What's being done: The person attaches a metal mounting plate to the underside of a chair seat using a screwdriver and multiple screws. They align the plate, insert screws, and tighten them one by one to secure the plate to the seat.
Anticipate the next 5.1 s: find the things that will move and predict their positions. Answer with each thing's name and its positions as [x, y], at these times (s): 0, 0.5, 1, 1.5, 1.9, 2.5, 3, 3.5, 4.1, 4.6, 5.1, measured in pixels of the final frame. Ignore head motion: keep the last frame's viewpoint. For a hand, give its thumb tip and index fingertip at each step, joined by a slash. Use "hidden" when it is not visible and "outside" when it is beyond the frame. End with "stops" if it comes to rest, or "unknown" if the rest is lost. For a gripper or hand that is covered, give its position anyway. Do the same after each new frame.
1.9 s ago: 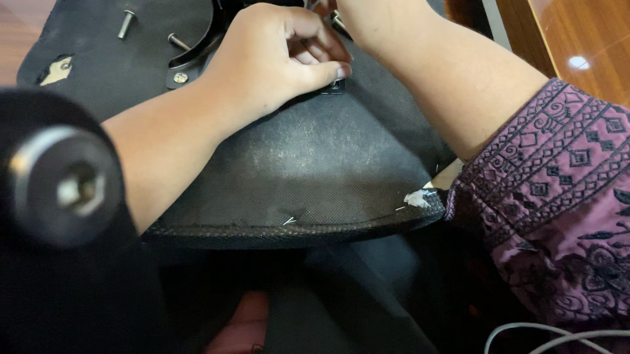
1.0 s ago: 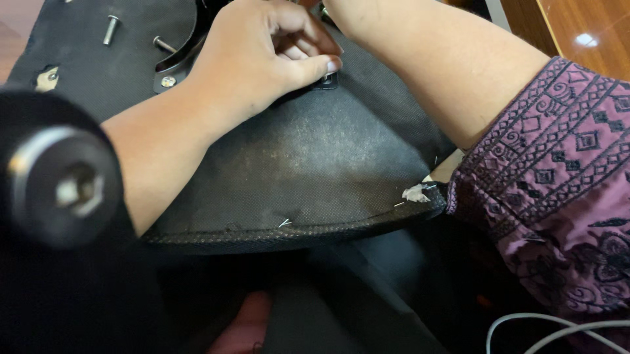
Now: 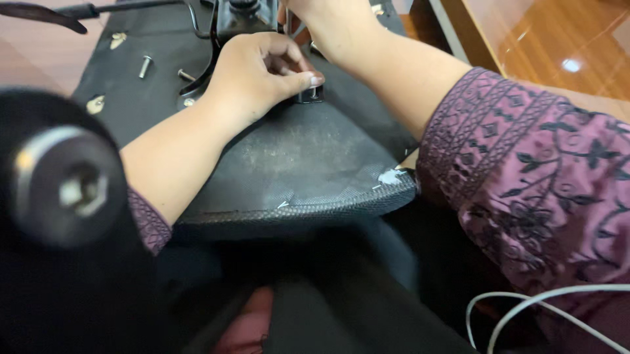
black-handled screwdriver: [288, 20] outside outside outside outside outside outside outside outside outside outside
silver screw: [314, 92] [313, 85] [297, 82] stops
left hand: [316, 84]/[305, 80] [314, 73]/[294, 62] [295, 61]/[292, 56] [302, 67]/[293, 53] [301, 68]/[292, 58] [299, 64]/[287, 60] [296, 49]/[290, 51] [301, 60]/[293, 58] [298, 64]/[296, 60] [298, 60]/[301, 55] [296, 61]/[299, 52]
right hand: [291, 17]/[284, 16] outside outside outside outside outside outside outside outside outside outside

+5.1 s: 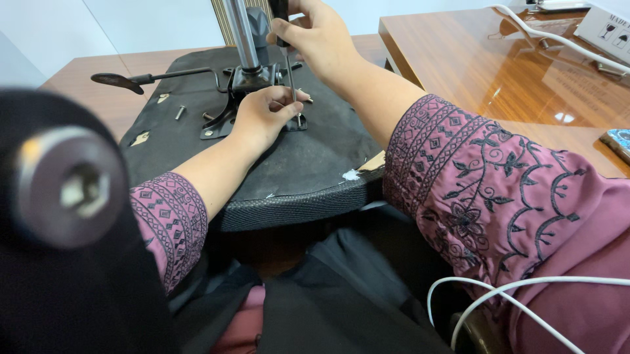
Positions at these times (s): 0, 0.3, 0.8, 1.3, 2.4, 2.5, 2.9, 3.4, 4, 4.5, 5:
black-handled screwdriver: [283, 44] [283, 44] [286, 45] [286, 45] [281, 44] [282, 44] [297, 46] [318, 44] [271, 103] [292, 101] [292, 92]
left hand: [300, 107]/[303, 101] [298, 107]/[306, 103] [302, 111]/[306, 107] [299, 110]/[301, 104] [294, 107]/[306, 92] [294, 106]/[306, 92] [301, 116]/[307, 107] [279, 91]/[275, 75] [247, 108]/[250, 107] [283, 116]/[287, 114] [277, 110]/[282, 109]
right hand: [274, 24]/[275, 16] [268, 34]/[274, 24] [274, 47]/[288, 27] [270, 45]/[283, 30] [276, 36]/[280, 30] [274, 36]/[286, 32] [282, 34]/[285, 21] [309, 26]/[309, 36] [297, 124]/[305, 116] [302, 121]/[307, 109] [298, 122]/[303, 115]

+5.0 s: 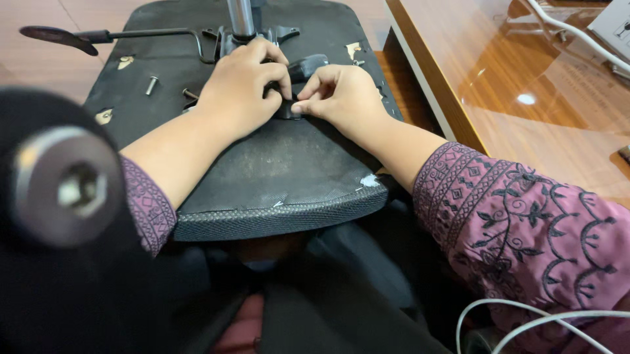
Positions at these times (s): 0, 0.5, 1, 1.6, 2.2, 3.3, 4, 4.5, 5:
black-handled screwdriver: [293, 73] [270, 89] [270, 93] [271, 92] [272, 93] [272, 92] [271, 94] [269, 76] hidden
left hand: [275, 93]/[280, 93] [282, 103]/[289, 99] [285, 108]/[290, 101] [283, 105]/[291, 102] [283, 108]/[290, 101] [281, 108]/[289, 102] [281, 106]/[287, 99] [276, 83]/[269, 65] unknown
right hand: [299, 110]/[305, 102] [301, 111]/[305, 104] [303, 109]/[306, 104] [303, 121]/[308, 117] [304, 116]/[312, 112] [302, 113]/[307, 111] [307, 118]/[309, 111] [305, 113]/[302, 95] [298, 121]/[302, 110]

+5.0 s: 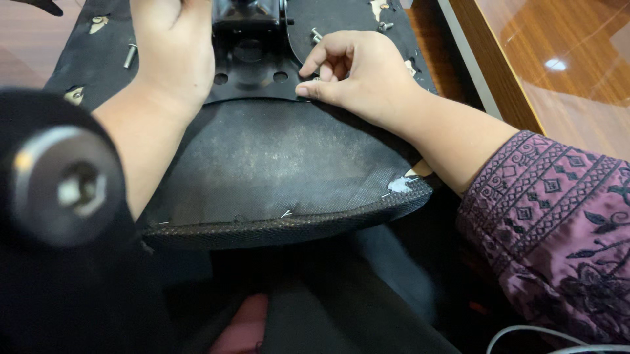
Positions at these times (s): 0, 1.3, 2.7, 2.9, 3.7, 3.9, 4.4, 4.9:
black-handled screwdriver: hidden [246, 10] [256, 2] [262, 2] outside outside outside outside
right hand: [301, 93]/[306, 79] [300, 91]/[306, 72] [302, 72]/[303, 67] [300, 71]/[303, 68] [310, 96]/[302, 69] [307, 94]/[301, 70] [303, 86]/[298, 70] [301, 66]/[298, 65]

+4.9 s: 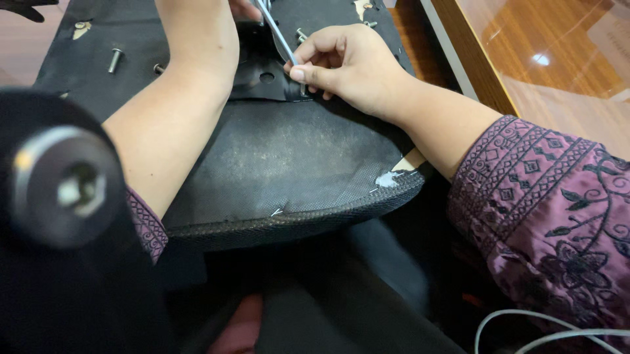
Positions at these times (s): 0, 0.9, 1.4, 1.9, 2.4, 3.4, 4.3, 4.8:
black-handled screwdriver: [262, 6] outside outside outside outside outside outside outside
right hand: [293, 72]/[291, 71] [295, 72]/[300, 68] [295, 77]/[296, 71] [290, 82]/[298, 73] [289, 79]/[296, 75] [295, 105]/[291, 87] [295, 98]/[296, 94] [308, 85]/[302, 86]

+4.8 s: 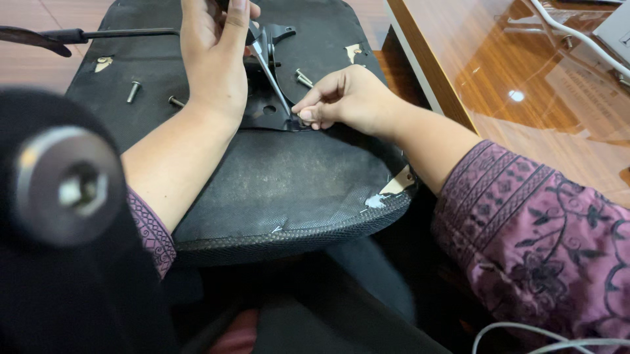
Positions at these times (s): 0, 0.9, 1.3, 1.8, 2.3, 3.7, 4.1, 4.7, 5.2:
left hand: outside outside outside outside/[243, 8] outside/[244, 12] [251, 3]/[249, 28] outside/[246, 14] outside/[243, 3] outside/[243, 11]
right hand: [302, 114]/[297, 114] [300, 115]/[303, 112] [297, 121]/[307, 114] [290, 114]/[305, 112] [290, 124]/[299, 113] [294, 119]/[309, 110] [293, 123]/[306, 121] [292, 117]/[315, 110] [292, 119]/[303, 102]

